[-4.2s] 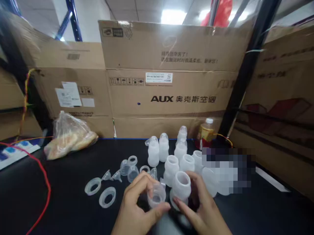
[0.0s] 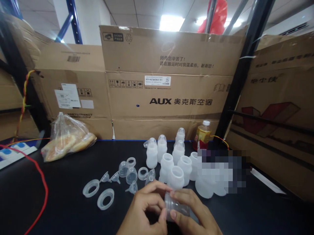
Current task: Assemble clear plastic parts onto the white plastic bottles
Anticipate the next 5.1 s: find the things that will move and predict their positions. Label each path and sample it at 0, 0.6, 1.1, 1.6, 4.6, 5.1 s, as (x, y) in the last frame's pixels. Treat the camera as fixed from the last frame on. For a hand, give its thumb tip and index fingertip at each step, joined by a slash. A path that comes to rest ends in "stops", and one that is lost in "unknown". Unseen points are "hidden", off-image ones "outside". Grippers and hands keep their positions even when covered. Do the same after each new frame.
clear dome cap: (179, 209) (180, 210) (176, 213) (176, 206) hidden (168, 207)
clear screw ring: (167, 206) (170, 207) (167, 209) (152, 200) (146, 196) (146, 196)
left hand: (166, 211)/(163, 222) (163, 215)/(166, 225) (164, 205)/(159, 220) (153, 183)/(149, 208) (143, 185)/(145, 183) (139, 186)/(144, 190)
right hand: (179, 219)/(169, 215) (178, 218)/(175, 199) unknown

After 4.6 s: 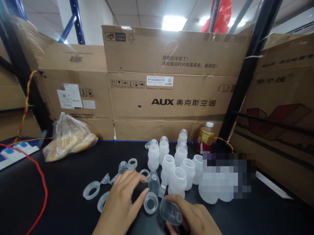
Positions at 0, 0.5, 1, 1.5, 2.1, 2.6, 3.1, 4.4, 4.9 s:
clear dome cap: hidden (170, 212) (169, 210) (169, 210) (169, 210) (169, 210) (169, 210) hidden (146, 227)
white plastic bottle: (154, 159) (154, 159) (154, 159) (154, 159) (151, 158) hidden hidden (184, 225) (200, 214)
clear cap with ring and teat: (154, 144) (154, 144) (154, 144) (154, 144) (152, 146) hidden hidden (162, 219) (179, 193)
left hand: (144, 188)/(146, 186) (140, 189)/(145, 193) (141, 186)/(148, 188) (139, 184)/(147, 189) (138, 184)/(147, 187) (140, 185)/(148, 189) (139, 184)/(146, 192) outside/(173, 208) (139, 233)/(141, 216)

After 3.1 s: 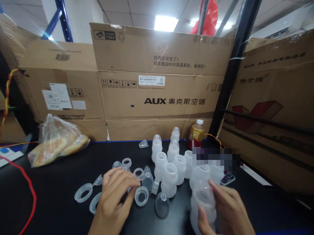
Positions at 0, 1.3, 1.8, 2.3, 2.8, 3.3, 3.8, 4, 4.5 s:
clear dome cap: (162, 205) hidden (137, 221) (162, 182) stops
white plastic bottle: hidden (175, 218) (190, 206) (193, 203) (192, 203) (191, 204) (186, 209) (185, 213) (183, 212)
clear cap with ring and teat: hidden (154, 214) (171, 189) (177, 183) (175, 182) (174, 184) (163, 201) (159, 207) (160, 208)
left hand: (132, 183)/(139, 190) outside/(164, 203) (133, 230)/(134, 213) (153, 217)/(165, 199) outside/(175, 229) outside/(175, 217) (165, 226)/(168, 191) (174, 227)/(169, 200) outside/(173, 201)

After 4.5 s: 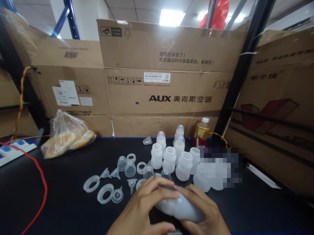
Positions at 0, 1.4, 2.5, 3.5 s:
white plastic bottle: (186, 207) (187, 209) (190, 198) (186, 185)
clear cap with ring and teat: (164, 202) (160, 202) (153, 194) (168, 201)
left hand: (179, 233)/(177, 196) (175, 222)/(173, 199) (167, 196)/(157, 195) (177, 218)/(167, 220)
right hand: (189, 215)/(174, 191) (184, 213)/(173, 191) (183, 199)/(184, 188) (190, 216)/(201, 202)

